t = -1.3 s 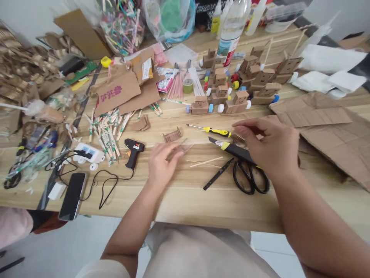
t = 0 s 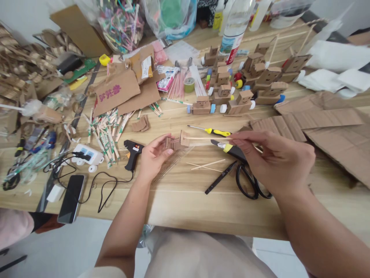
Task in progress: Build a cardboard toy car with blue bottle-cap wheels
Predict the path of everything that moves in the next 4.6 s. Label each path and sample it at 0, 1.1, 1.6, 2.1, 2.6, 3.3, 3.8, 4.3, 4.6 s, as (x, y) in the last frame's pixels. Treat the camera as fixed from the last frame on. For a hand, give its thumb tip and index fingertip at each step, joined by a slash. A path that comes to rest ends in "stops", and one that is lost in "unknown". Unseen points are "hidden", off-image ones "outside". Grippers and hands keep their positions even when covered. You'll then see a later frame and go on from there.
small folded cardboard axle bracket: (175, 143) (192, 151) (192, 152) (189, 150) (190, 150) (179, 145) (176, 142) (166, 134) (178, 140)
thin wooden axle stick: (207, 140) (192, 152) (192, 152) (189, 150) (190, 151) (181, 142) (176, 140) (165, 131) (177, 138)
thin wooden stick: (208, 164) (208, 164) (208, 164) (208, 164) (208, 164) (208, 164) (215, 162) stops
clear plastic ruler: (175, 160) (175, 160) (175, 160) (175, 160) (175, 160) (175, 160) (175, 160) (175, 171) (197, 186)
black marker pen: (221, 177) (221, 177) (221, 177) (221, 177) (221, 177) (221, 177) (221, 177) (226, 172) (220, 165)
left hand: (175, 148)/(170, 135) (186, 160)/(182, 143) (186, 160)/(182, 144) (184, 159)/(179, 143) (186, 160)/(180, 144) (175, 152)/(169, 137) (170, 148)/(165, 138) (159, 141)/(152, 131) (170, 147)/(167, 137)
right hand: (235, 135)/(226, 143) (210, 148)/(209, 156) (207, 148)/(207, 155) (210, 149)/(206, 149) (210, 149)/(206, 155) (207, 151)/(199, 145) (180, 185)/(175, 165) (181, 174)/(169, 165) (201, 186)/(192, 182)

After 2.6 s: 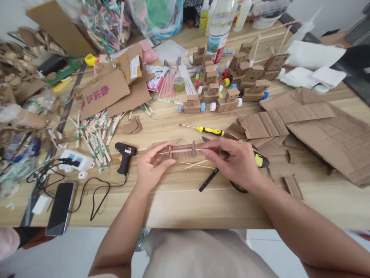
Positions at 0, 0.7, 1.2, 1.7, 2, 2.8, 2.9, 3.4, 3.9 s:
small folded cardboard axle bracket: (182, 150) (171, 145) (169, 142) (158, 134) (171, 140) (172, 148) stops
thin wooden axle stick: (182, 151) (173, 142) (169, 140) (157, 131) (169, 138) (173, 143) stops
thin wooden stick: (198, 163) (198, 163) (208, 159) (207, 159) (208, 162) (211, 169) stops
clear plastic ruler: (167, 162) (167, 162) (167, 162) (169, 171) (191, 185) (197, 193) stops
black marker pen: (210, 178) (210, 178) (210, 178) (217, 169) (212, 163) (213, 176) stops
left hand: (178, 159)/(172, 144) (167, 152)/(161, 138) (163, 148)/(157, 138) (151, 142)/(143, 132) (163, 147)/(159, 138) (163, 151)/(160, 137) (160, 149)/(157, 137) (142, 150)/(146, 141) (157, 148)/(164, 141)
right hand: (201, 147)/(198, 154) (198, 149)/(191, 144) (174, 185)/(168, 165) (175, 173)/(163, 166) (195, 185)/(186, 180) (235, 180)/(223, 175) (243, 178)/(230, 173) (237, 175)/(224, 171) (221, 105)/(213, 105)

